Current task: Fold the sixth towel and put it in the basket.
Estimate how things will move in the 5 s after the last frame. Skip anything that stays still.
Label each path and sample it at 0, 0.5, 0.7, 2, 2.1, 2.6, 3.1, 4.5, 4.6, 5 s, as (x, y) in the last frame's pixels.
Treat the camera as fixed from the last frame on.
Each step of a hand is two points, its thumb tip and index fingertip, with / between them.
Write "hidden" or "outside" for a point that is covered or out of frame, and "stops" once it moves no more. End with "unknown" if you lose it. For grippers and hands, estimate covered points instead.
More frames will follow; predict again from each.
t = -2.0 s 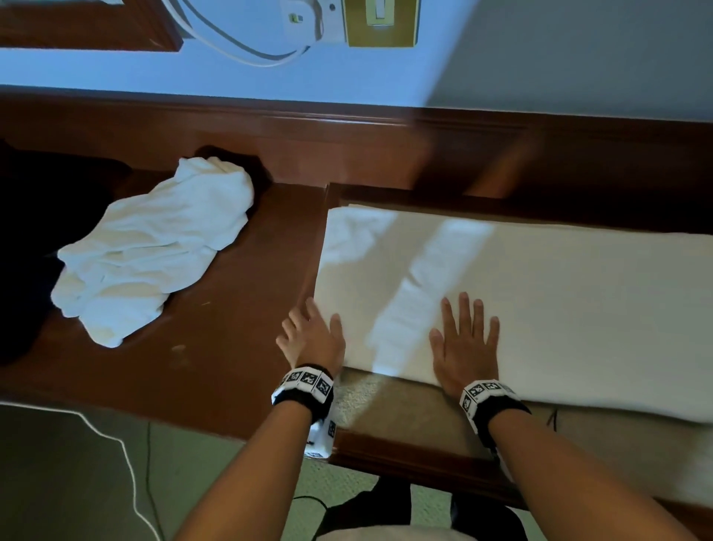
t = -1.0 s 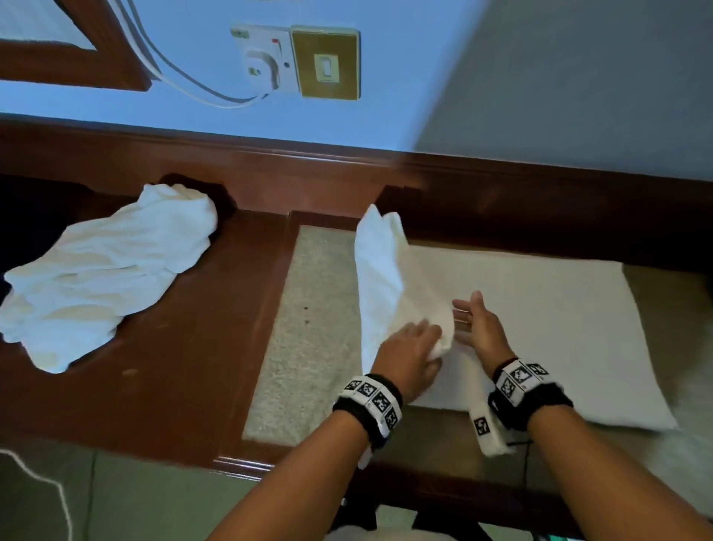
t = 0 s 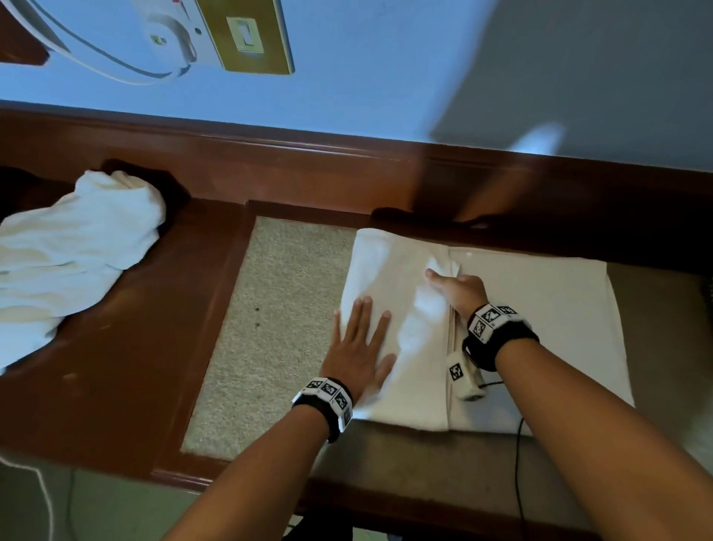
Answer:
white towel with gold hotel lettering: (485, 335) (482, 330) (482, 330) (490, 338) (490, 338) (490, 338) (473, 337) (410, 327) stops
left hand: (392, 353)/(381, 312) (399, 353)/(385, 308) (398, 353)/(385, 308) (411, 293)/(419, 262) (404, 284)/(407, 252) (451, 363)/(440, 323) (481, 369)/(465, 329) (360, 324)/(358, 322) (360, 320)/(359, 322) (383, 286)/(373, 253)
right hand: (427, 271)/(443, 286) (444, 270)/(452, 294) (432, 306)/(449, 317) (425, 324)/(440, 294) (425, 325)/(440, 293) (480, 333)/(477, 304) (593, 382)/(629, 387) (415, 343)/(434, 306) (412, 341)/(434, 305) (416, 341)/(442, 306)

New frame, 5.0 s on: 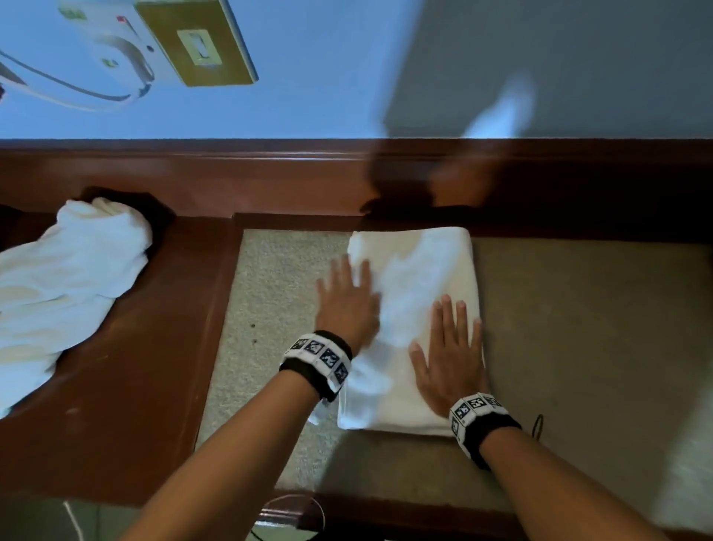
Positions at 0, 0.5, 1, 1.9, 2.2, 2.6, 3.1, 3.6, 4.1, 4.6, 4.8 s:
white towel with gold hotel lettering: (410, 329) (410, 329) (410, 329) (413, 335) (413, 335) (421, 419) (410, 388) (408, 381) stops
left hand: (376, 291)/(364, 258) (396, 263)/(401, 233) (410, 353)/(409, 316) (415, 433)/(418, 369) (382, 378)/(393, 340) (394, 315)/(419, 244) (368, 296)/(376, 265) (367, 276)/(369, 274) (389, 341)/(394, 304) (399, 392)/(398, 352) (359, 391)/(352, 351)
right hand: (416, 344)/(440, 305) (422, 346)/(443, 306) (425, 342)/(444, 304) (460, 366)/(494, 317) (510, 345)/(485, 318) (501, 327)/(541, 296) (463, 324)/(473, 294) (457, 282)/(450, 274) (419, 356)/(421, 318) (419, 394)/(423, 354) (441, 397)/(453, 357)

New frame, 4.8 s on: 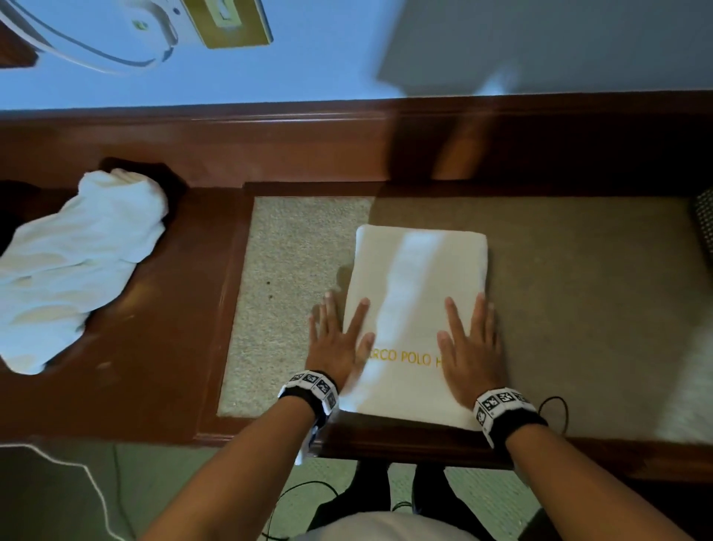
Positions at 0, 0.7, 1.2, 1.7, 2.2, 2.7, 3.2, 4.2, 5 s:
white towel with gold hotel lettering: (417, 323) (416, 321) (515, 304) outside outside outside outside outside outside
left hand: (369, 332)/(361, 299) (395, 323)/(386, 281) (474, 294)/(461, 244) outside outside outside outside (669, 274)/(640, 257) (72, 326)/(75, 312)
right hand: (444, 334)/(453, 300) (442, 326)/(458, 290) (549, 292)/(562, 246) outside outside outside outside outside (120, 295)/(128, 290)

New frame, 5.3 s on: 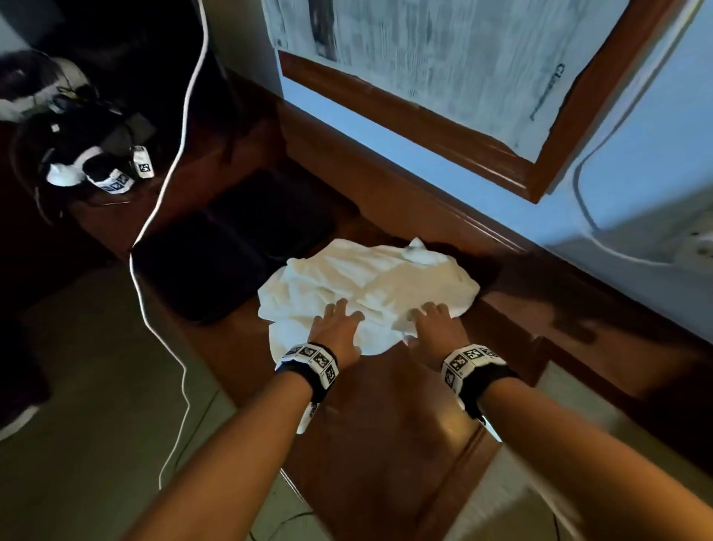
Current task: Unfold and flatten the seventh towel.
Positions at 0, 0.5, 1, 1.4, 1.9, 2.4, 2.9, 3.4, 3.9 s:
crumpled white towel: (365, 292) (368, 297) (387, 354) (634, 495) outside outside outside outside outside
left hand: (354, 349)/(360, 317) (350, 333)/(344, 291) (365, 357)/(372, 330) (604, 488)/(626, 443) outside outside outside outside outside
right hand: (408, 337)/(412, 315) (432, 313)/(424, 276) (468, 379)/(476, 329) outside outside outside outside outside outside

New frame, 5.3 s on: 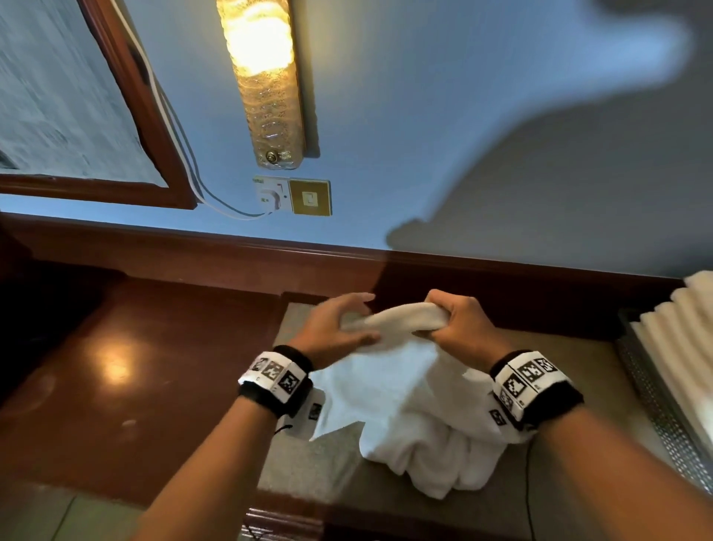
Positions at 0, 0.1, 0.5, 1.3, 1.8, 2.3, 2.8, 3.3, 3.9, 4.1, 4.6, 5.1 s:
crumpled white towel: (412, 399) (414, 400) (407, 396) (414, 390) (402, 375) (406, 370) (406, 389) (410, 403) (388, 407) (386, 409) (388, 424) (381, 430)
left hand: (375, 335)/(375, 308) (400, 335)/(398, 328) (353, 326)/(355, 324) (377, 296)/(381, 302) (288, 260)/(290, 277) (337, 260)/(343, 261) (382, 308)/(385, 307) (415, 376)/(407, 343) (417, 437)/(399, 444) (397, 388)/(391, 401) (400, 389)/(396, 395) (385, 427)/(372, 426)
right hand: (413, 333)/(429, 322) (405, 329)/(418, 316) (432, 332)/(443, 323) (415, 316)/(419, 319) (446, 325)/(451, 335) (433, 338)/(453, 352) (415, 318)/(425, 324) (425, 344)/(421, 339) (431, 393)/(460, 384) (438, 399)/(451, 396) (433, 430)/(446, 419) (423, 395)/(435, 383)

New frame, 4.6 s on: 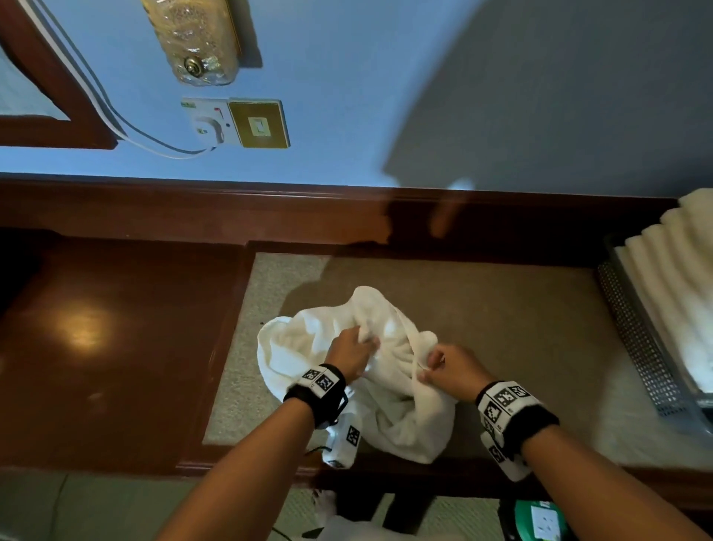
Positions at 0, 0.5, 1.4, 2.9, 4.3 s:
crumpled white towel: (370, 374) (364, 379) (374, 383) (372, 347) (405, 358)
left hand: (381, 339)/(377, 344) (367, 377)/(354, 376) (362, 290)/(377, 291) (367, 196)/(366, 199) (435, 220)/(440, 218)
right hand: (416, 375)/(429, 363) (405, 341)/(417, 327) (378, 310)/(378, 284) (381, 195)/(376, 208) (456, 207)/(450, 215)

